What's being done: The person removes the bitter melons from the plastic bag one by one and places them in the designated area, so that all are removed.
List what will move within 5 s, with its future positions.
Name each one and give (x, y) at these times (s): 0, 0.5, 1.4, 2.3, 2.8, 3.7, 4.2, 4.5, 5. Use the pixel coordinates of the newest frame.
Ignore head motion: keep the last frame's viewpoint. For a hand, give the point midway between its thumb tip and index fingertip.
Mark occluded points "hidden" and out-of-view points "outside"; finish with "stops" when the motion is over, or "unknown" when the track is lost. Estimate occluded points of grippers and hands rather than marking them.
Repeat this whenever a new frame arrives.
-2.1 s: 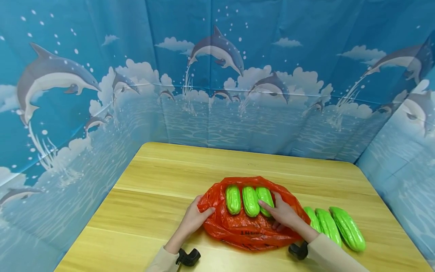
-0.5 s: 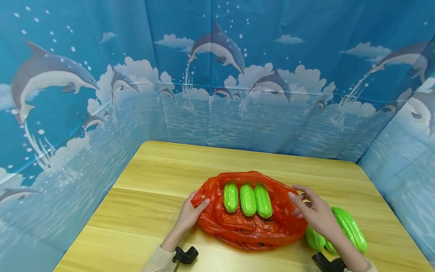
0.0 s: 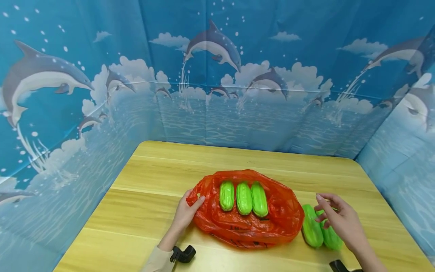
right hand: (324, 195) (322, 211) (318, 221) (316, 222) (316, 228) (318, 234) (318, 234) (318, 233) (321, 229)

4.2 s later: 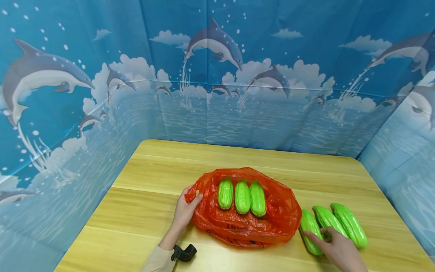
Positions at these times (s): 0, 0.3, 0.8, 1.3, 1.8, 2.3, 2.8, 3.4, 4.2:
green bitter melon: (311, 231) (311, 231) (313, 228) (318, 222) (323, 218) (327, 213) (328, 210) (330, 205) (327, 199)
right hand: (320, 233) (320, 233) (323, 228) (332, 224) (337, 221) (341, 217) (343, 213) (343, 209) (338, 203)

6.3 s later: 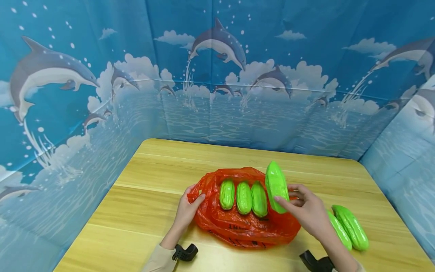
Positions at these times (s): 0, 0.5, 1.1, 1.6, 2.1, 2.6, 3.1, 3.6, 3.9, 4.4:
green bitter melon: (277, 187) (264, 188) (253, 191) (244, 194) (240, 196) (234, 197) (236, 207) (239, 210) (241, 214) (239, 218)
right hand: (287, 191) (274, 193) (261, 194) (254, 196) (248, 197) (243, 198) (244, 208) (248, 212) (250, 216) (246, 221)

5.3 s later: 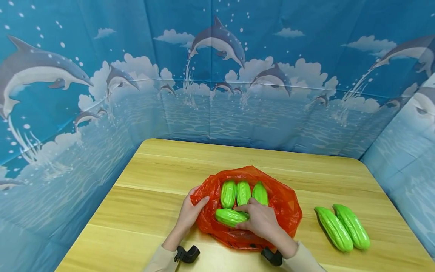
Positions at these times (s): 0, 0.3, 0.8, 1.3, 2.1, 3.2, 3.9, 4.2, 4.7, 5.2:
right hand: (241, 219) (240, 218) (242, 218) (246, 219) (247, 217) (261, 204) (273, 195) (280, 191) (295, 186) (309, 185)

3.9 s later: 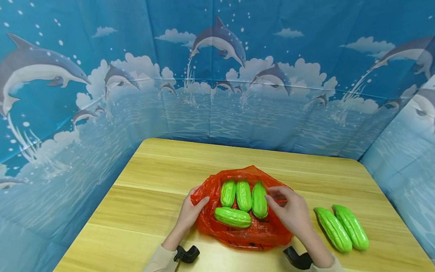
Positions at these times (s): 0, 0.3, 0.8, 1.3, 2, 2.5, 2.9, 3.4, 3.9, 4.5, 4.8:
right hand: (273, 194) (280, 190) (294, 185) (308, 184) (327, 189) (334, 195) (337, 199) (337, 203) (337, 205) (341, 206) (340, 207)

